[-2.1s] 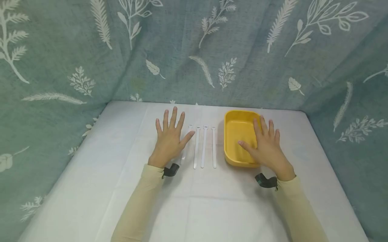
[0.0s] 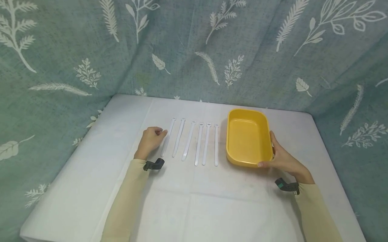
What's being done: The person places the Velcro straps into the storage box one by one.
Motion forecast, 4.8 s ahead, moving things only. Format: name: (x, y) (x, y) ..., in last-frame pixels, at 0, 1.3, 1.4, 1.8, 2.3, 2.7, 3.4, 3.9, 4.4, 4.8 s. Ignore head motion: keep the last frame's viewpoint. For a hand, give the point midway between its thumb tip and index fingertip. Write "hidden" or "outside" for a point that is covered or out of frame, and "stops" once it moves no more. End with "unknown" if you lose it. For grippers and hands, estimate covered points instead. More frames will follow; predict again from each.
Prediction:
white Velcro strap: (169, 136) (169, 136) (169, 136) (168, 136) (165, 136) (166, 135) (168, 133) (171, 130) (176, 129) (180, 128)
left hand: (157, 131) (160, 137) (160, 137) (159, 137) (156, 136) (157, 136) (159, 133) (162, 132) (167, 131) (172, 130)

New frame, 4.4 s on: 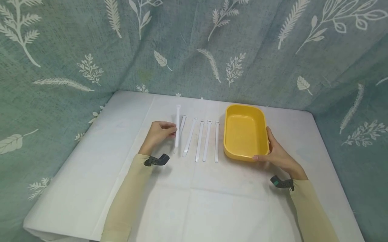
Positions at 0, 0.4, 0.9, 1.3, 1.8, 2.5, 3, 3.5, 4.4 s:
white Velcro strap: (178, 126) (181, 124) (190, 122) (198, 119) (206, 118) (218, 117) (226, 119) (235, 122) (245, 126)
left hand: (169, 128) (173, 126) (181, 124) (189, 122) (197, 121) (209, 120) (218, 121) (226, 125) (236, 129)

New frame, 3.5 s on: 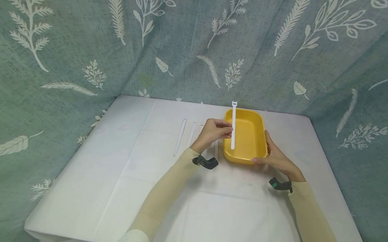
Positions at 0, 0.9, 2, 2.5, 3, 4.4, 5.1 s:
white Velcro strap: (233, 125) (243, 129) (251, 135) (253, 137) (252, 139) (250, 141) (251, 142)
left hand: (225, 128) (235, 131) (243, 137) (244, 138) (243, 141) (242, 144) (241, 146)

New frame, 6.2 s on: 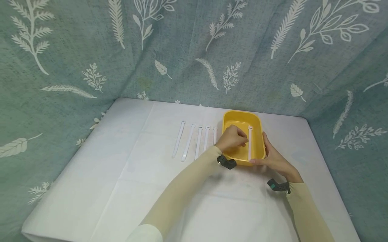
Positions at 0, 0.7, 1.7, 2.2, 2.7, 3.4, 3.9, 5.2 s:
left hand: (240, 139) (223, 127) (178, 122) (171, 125) (170, 130) (170, 134) (171, 136) (174, 133)

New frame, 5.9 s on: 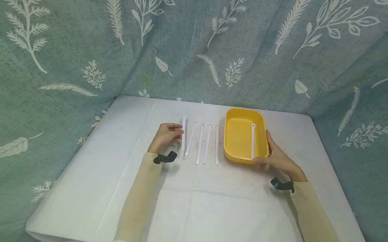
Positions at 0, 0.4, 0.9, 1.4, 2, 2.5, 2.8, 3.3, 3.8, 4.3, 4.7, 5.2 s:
white Velcro strap: (184, 134) (185, 134) (193, 132) (197, 131) (206, 129) (216, 127) (221, 127) (226, 127) (231, 128) (236, 128) (239, 128) (243, 129)
left hand: (176, 129) (177, 128) (185, 128) (188, 127) (198, 125) (208, 124) (212, 124) (218, 124) (222, 125) (228, 125) (231, 125) (234, 127)

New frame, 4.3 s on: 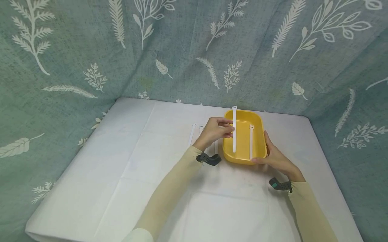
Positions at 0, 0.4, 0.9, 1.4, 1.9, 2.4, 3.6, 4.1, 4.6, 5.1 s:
white Velcro strap: (235, 129) (238, 129) (241, 130) (245, 134) (247, 137) (248, 139) stops
left hand: (226, 126) (229, 126) (233, 128) (237, 130) (239, 134) (239, 136) (238, 141) (238, 143) (238, 142) (241, 137)

